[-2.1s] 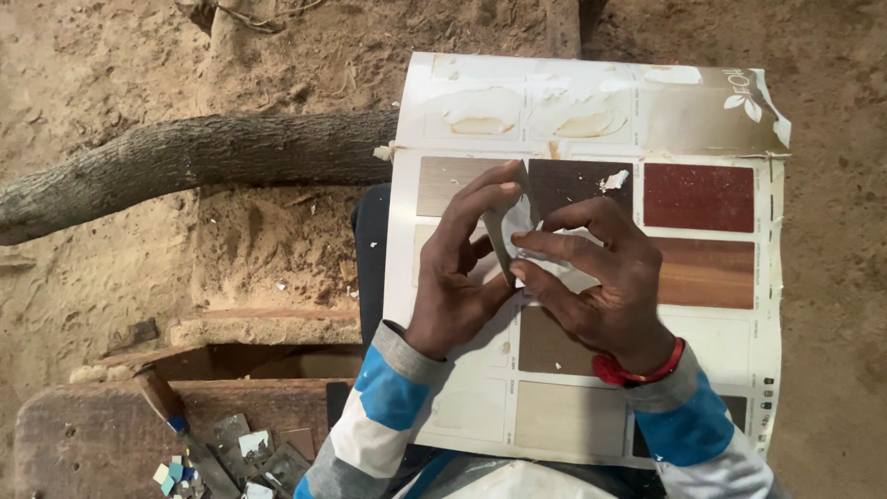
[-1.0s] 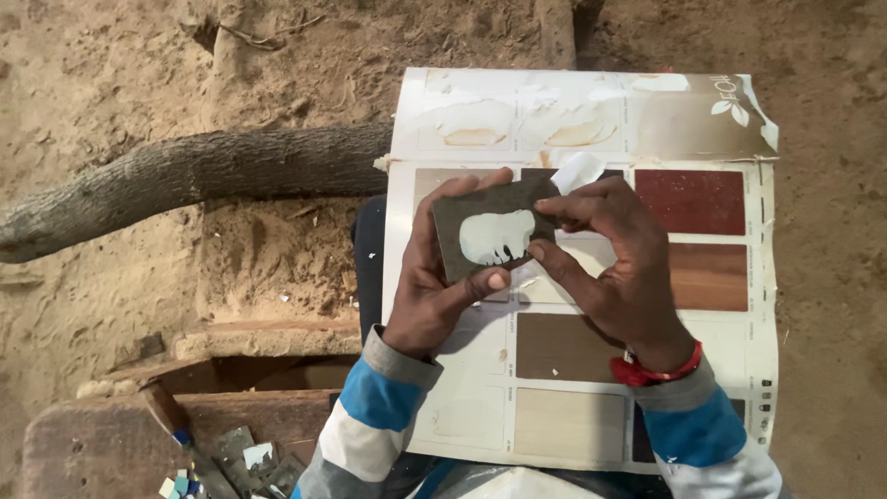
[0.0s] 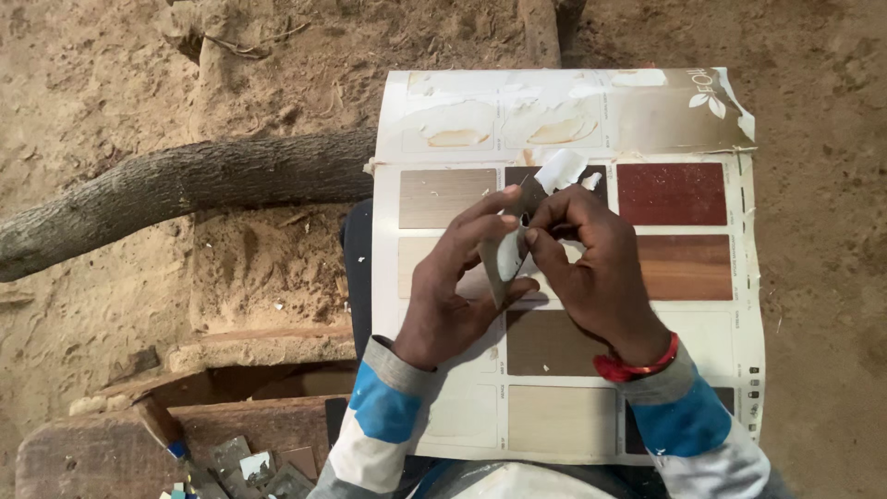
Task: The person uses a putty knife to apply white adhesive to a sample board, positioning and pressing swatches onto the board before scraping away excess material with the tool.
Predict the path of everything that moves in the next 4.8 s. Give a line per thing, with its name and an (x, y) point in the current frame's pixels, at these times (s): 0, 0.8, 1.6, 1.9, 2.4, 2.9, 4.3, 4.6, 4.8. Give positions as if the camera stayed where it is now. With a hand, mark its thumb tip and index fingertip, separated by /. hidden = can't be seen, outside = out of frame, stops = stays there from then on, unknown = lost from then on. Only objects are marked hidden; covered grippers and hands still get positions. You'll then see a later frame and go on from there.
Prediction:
dark laminate swatch with white patch: (507, 247) (472, 249) (480, 266) (482, 261) (544, 238) (615, 239) (638, 303) (646, 307) (610, 301)
wooden-handled putty knife with blue band: (177, 449) (177, 449) (177, 449) (177, 449) (177, 449) (177, 449) hidden (168, 365) (99, 389)
left hand: (535, 290)/(513, 217) (416, 212)/(476, 171) (449, 229)/(512, 210) (458, 227)/(501, 193) (546, 211)/(538, 175) (550, 232)/(549, 186) (183, 323)/(146, 320) (188, 366)/(155, 373) (118, 379)/(114, 383)
right hand: (528, 232)/(539, 229) (523, 239)/(519, 215) (491, 284)/(502, 282) (545, 206)/(556, 211) (565, 208)/(572, 185) (642, 217)/(650, 182) (575, 267)/(575, 231) (621, 267)/(629, 235) (621, 264)/(632, 233)

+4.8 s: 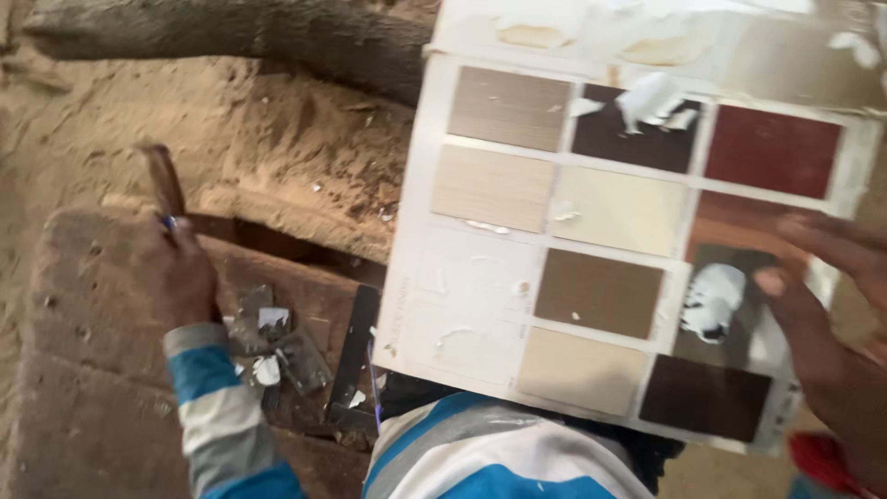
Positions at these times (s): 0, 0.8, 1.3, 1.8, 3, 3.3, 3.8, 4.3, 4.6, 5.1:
dark laminate swatch with white patch: (721, 305) (777, 294) (751, 286) (747, 294) (747, 294) (747, 294) (741, 301) (743, 310) stops
wooden-handled putty knife with blue band: (169, 222) outside outside outside outside outside outside outside outside outside
left hand: (186, 220)/(181, 222) (760, 328)/(778, 191) (706, 344)/(744, 214) (703, 351)/(743, 220) (699, 354)/(739, 222) (700, 357)/(739, 222) (714, 332)/(752, 228) (694, 363)/(743, 236) (707, 356)/(741, 238) (720, 337)/(745, 242)
right hand: (759, 268)/(788, 237) outside/(879, 184) outside/(831, 159) outside/(817, 171) outside/(807, 173) outside/(808, 174) outside/(852, 171) outside outside outside

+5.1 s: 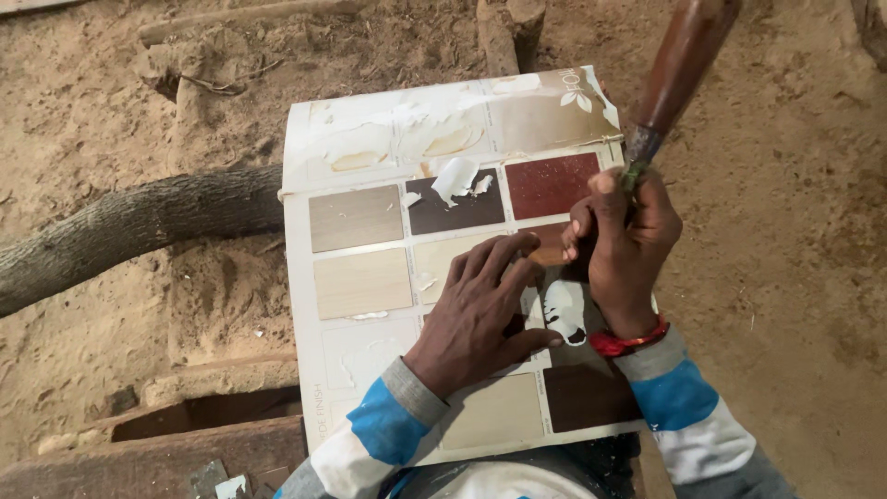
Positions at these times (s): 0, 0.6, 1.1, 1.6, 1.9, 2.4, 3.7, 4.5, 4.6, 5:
wooden-handled putty knife with blue band: (642, 147) (641, 162) (665, 148) (661, 144) (659, 142) (670, 137) (583, 198) (680, 209) (697, 219) (701, 220)
left hand: (559, 343)/(541, 267) (552, 324)/(538, 278) (541, 292)/(531, 282) (544, 288)/(539, 276) (541, 282)/(540, 275) (545, 280)/(542, 273) (610, 120)/(603, 169) (592, 390)/(569, 260) (577, 368)/(567, 252) (577, 364)/(577, 254)
right hand: (604, 178)/(597, 190) (610, 186)/(597, 216) (626, 175)/(609, 209) (627, 168)/(612, 209) (624, 166)/(611, 206) (632, 170)/(615, 172) (582, 143)/(575, 173) (757, 173)/(718, 190) (764, 172)/(731, 184) (729, 180)/(719, 163)

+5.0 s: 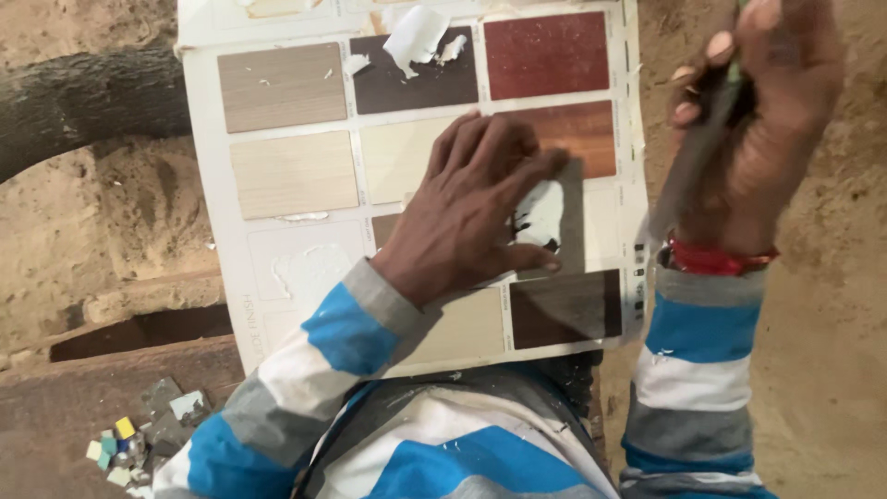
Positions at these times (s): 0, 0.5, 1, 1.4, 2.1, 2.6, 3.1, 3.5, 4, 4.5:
dark laminate swatch with white patch: (546, 218) (517, 211) stops
wooden-handled putty knife with blue band: (721, 104) (703, 21) (651, 23) (629, 0) (692, 122) (723, 140) (709, 67) (726, 165) (717, 21) (706, 162)
left hand: (551, 278)/(562, 149) (521, 286)/(526, 165) (519, 283)/(517, 163) (526, 275)/(509, 149) (523, 279)/(507, 155) (530, 270)/(510, 151) (531, 275)/(517, 155) (530, 275)/(517, 155) (538, 270)/(521, 152) (539, 276)/(520, 157)
right hand: (771, 46)/(762, 20) (661, 39)/(683, 9) (605, 89)/(600, 45) (592, 69)/(558, 99) (618, 147)/(589, 175) (648, 138)/(610, 167) (638, 132)/(611, 160) (652, 147)/(623, 167) (645, 126)/(611, 152) (624, 161)/(599, 179)

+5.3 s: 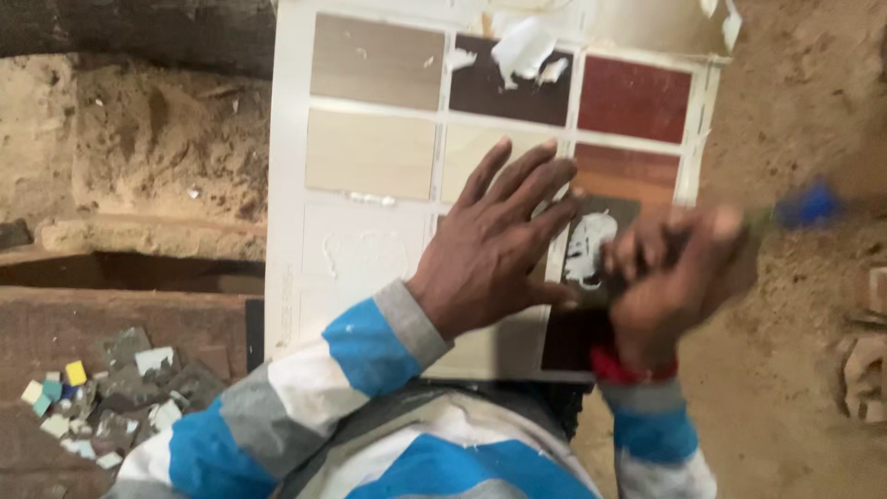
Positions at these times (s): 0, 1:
wooden-handled putty knife with blue band: (801, 208) (772, 244)
right hand: (730, 223)/(678, 231) (713, 239)/(663, 239)

